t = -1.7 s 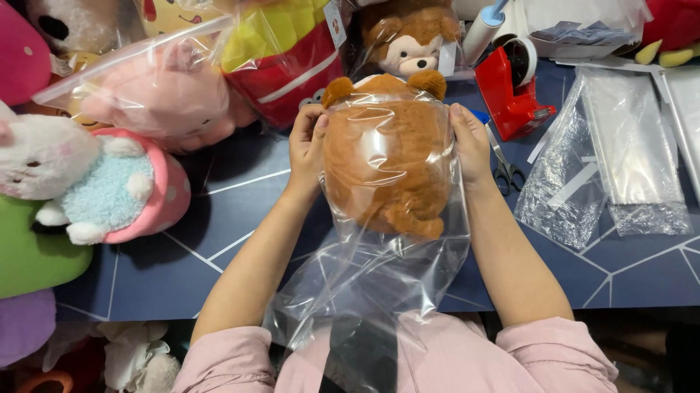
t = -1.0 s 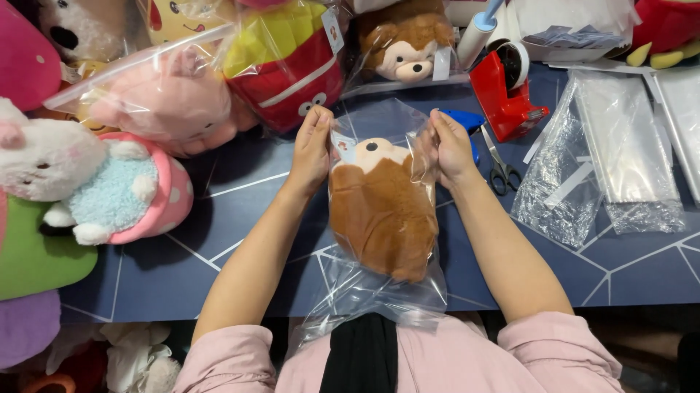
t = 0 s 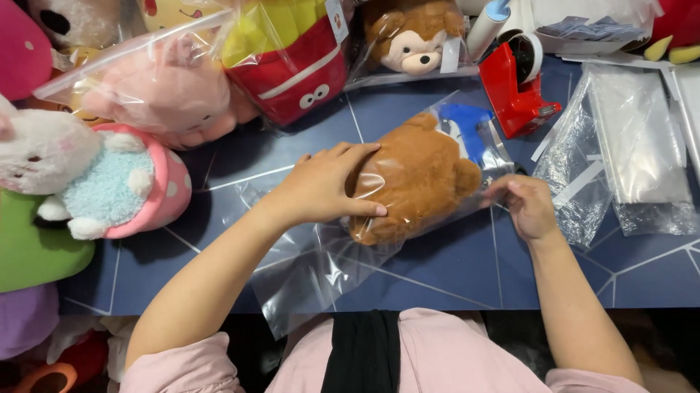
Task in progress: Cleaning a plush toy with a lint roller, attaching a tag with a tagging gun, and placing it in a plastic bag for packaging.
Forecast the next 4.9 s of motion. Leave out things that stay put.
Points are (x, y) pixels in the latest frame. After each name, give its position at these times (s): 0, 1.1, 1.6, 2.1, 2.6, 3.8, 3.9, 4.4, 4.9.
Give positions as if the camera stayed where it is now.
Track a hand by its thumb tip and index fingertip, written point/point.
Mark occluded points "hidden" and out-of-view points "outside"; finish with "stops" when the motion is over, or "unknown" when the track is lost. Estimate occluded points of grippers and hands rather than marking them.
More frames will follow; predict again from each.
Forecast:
brown plush toy: (412, 178) (411, 177) (413, 183) (437, 186) (424, 191) (391, 193) (379, 196) (375, 196) (372, 203)
clear plastic bag: (377, 210) (388, 174) (384, 179) (401, 186) (390, 192) (377, 193) (375, 196) (382, 199) (375, 204)
left hand: (384, 214)/(377, 147) (377, 157)/(370, 125) (427, 215)/(436, 170) (408, 221)/(411, 142) (391, 228)/(386, 141) (245, 170)/(257, 181) (246, 171)/(257, 183) (258, 187)/(258, 187) (249, 180)/(250, 186)
right hand: (511, 181)/(486, 190) (440, 232)/(469, 195) (441, 230)/(472, 181) (487, 203)/(510, 168) (478, 203)/(488, 181) (457, 219)/(457, 204) (447, 226)/(447, 211) (471, 190)/(469, 194) (437, 200)/(440, 207)

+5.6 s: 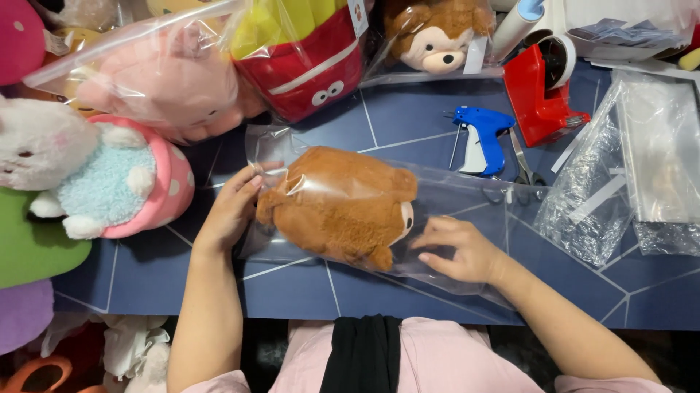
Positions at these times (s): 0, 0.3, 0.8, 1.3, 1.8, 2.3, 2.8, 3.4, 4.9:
brown plush toy: (339, 207) (356, 210) (343, 213) (334, 214) (334, 216) (339, 207) (339, 207) (341, 188) (430, 146)
clear plastic bag: (392, 216) (394, 217) (394, 221) (396, 224) (395, 221) (400, 211) (408, 217) (412, 210) (463, 91)
left hand: (263, 173)/(279, 164) (275, 180)/(288, 170) (245, 167)/(252, 170) (265, 214)/(281, 158) (259, 205)/(270, 149) (256, 138)/(252, 154) (239, 174)/(236, 162) (366, 236)/(369, 208) (392, 242)/(347, 118)
right hand: (419, 249)/(415, 245) (428, 219)/(436, 227) (413, 234)/(413, 229) (406, 244)/(402, 232) (481, 198)/(469, 192) (555, 223)/(542, 232) (566, 213)/(582, 193) (562, 158)/(566, 155) (514, 124)/(511, 81)

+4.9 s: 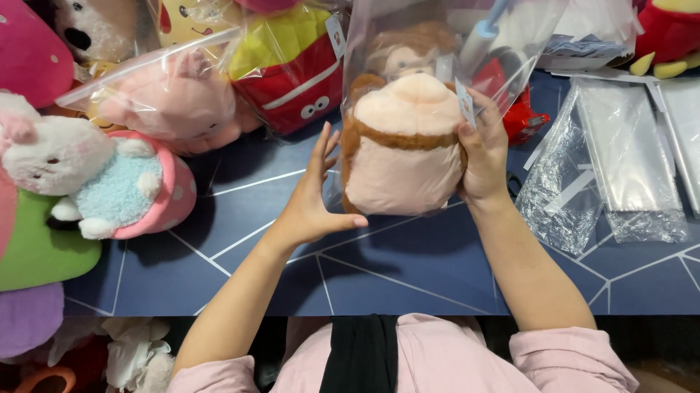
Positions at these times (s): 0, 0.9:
left hand: (369, 227)/(326, 122) (342, 176)/(326, 104)
right hand: (466, 118)/(465, 85) (441, 140)/(454, 101)

